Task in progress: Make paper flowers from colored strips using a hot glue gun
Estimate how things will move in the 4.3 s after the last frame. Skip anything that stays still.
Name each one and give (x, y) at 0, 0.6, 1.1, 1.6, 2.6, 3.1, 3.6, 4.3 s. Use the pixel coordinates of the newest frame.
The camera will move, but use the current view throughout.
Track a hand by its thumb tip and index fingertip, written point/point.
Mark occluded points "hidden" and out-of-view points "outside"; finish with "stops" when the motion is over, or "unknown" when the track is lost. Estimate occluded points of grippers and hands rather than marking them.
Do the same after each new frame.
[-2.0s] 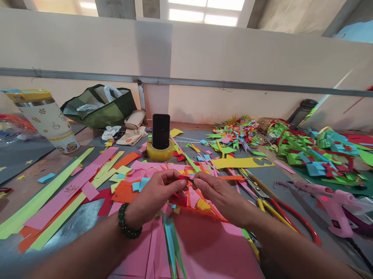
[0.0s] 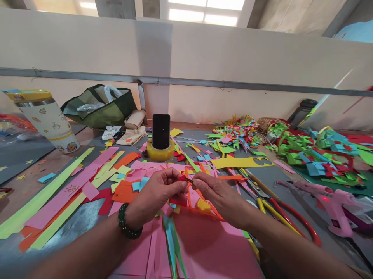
small red paper piece: (183, 179) (184, 179) (184, 179) (185, 180) (185, 188) (185, 179) (190, 187) (191, 187)
left hand: (191, 182)/(184, 185) (192, 182)/(186, 186) (191, 182)/(187, 187) (191, 184)/(187, 191) (190, 191)/(187, 196) (186, 178)/(186, 184) (192, 187)/(190, 198) (196, 187)/(198, 197)
right hand: (193, 179)/(198, 193) (194, 179)/(198, 194) (194, 178)/(198, 194) (193, 179)/(197, 194) (197, 173)/(199, 186) (215, 177)/(221, 180) (195, 192)/(191, 194) (194, 183)/(197, 188)

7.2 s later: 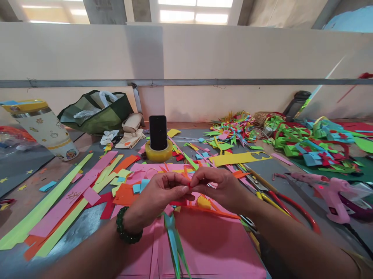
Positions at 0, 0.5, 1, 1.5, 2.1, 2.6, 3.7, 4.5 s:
left hand: (194, 187)/(194, 187) (193, 185)/(196, 181) (192, 181)/(196, 184) (193, 184)/(196, 183) (193, 182)/(195, 183) (191, 179)/(193, 184) (192, 181)/(189, 186) (191, 181)/(186, 189)
right hand: (192, 187)/(193, 189) (191, 184)/(193, 186) (192, 183)/(192, 187) (193, 183)/(192, 188) (191, 182)/(194, 186) stops

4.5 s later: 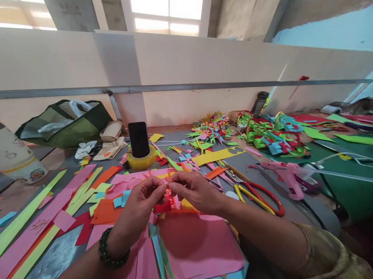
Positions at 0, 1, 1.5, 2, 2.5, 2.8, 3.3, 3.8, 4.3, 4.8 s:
small red paper piece: (167, 184) (161, 177) (170, 184) hidden hidden hidden hidden hidden (175, 194) (169, 188)
small black thread snips: hidden (200, 154) (184, 172) (182, 209) (179, 254) (175, 252) (176, 253) (175, 245) (187, 181) (190, 168)
left hand: (169, 184)/(166, 193) (162, 178)/(159, 178) (172, 184)/(170, 187) (167, 182)/(168, 184) (158, 177)/(159, 175) (160, 178)/(161, 177) (161, 178)/(162, 177) (159, 177)/(160, 176) (178, 195)/(178, 199) (172, 188)/(169, 192)
right hand: (168, 184)/(171, 192) (195, 142)/(191, 158) (171, 177)/(176, 184) (175, 169)/(174, 176) (183, 268)/(180, 263) (183, 249)/(177, 253) (182, 258)/(176, 254) (185, 250)/(179, 255) (178, 194)/(179, 197) (173, 180)/(177, 183)

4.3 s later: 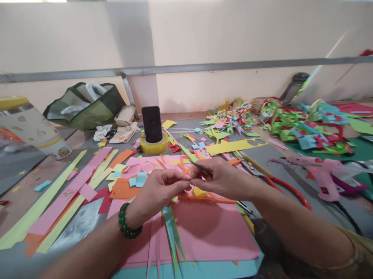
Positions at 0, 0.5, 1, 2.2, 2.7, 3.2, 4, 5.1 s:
small red paper piece: (190, 181) (184, 175) (181, 172) (190, 179) (184, 173) (189, 183) (183, 172) (184, 176)
small black thread snips: (203, 170) (208, 156) (199, 167) hidden (200, 167) (203, 172) (187, 173) (188, 174)
left hand: (193, 183)/(193, 187) (187, 175)/(184, 179) (186, 170)/(184, 176) (190, 178)/(188, 184) (187, 174)/(185, 177) (192, 184)/(187, 191) (186, 174)/(186, 176) (188, 179)/(186, 182)
right hand: (193, 182)/(194, 184) (189, 167)/(192, 171) (182, 172)/(186, 177) (193, 176)/(199, 183) (184, 174)/(190, 179) (191, 186)/(194, 188) (188, 170)/(190, 181) (189, 171)/(195, 184)

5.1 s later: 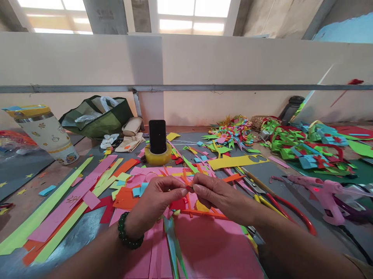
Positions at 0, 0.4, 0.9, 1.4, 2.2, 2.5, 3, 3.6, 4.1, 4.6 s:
small black thread snips: (192, 187) (193, 185) (204, 183) (201, 178) (196, 197) (196, 197) (196, 197) hidden hidden hidden
left hand: (192, 192)/(190, 194) (191, 190)/(189, 194) (193, 192)/(191, 197) (191, 185)/(186, 190) (193, 196)/(189, 200) (193, 198)/(190, 202) (191, 195)/(189, 200) (192, 195)/(188, 198) (189, 207)/(189, 210) (189, 210)/(190, 214)
right hand: (194, 184)/(198, 197) (195, 180)/(197, 192) (189, 188)/(194, 194) (197, 172)/(192, 189) (194, 191)/(204, 206) (194, 192)/(202, 206) (192, 190)/(201, 205) (194, 192)/(201, 204) (196, 200)/(206, 210) (196, 203)/(207, 214)

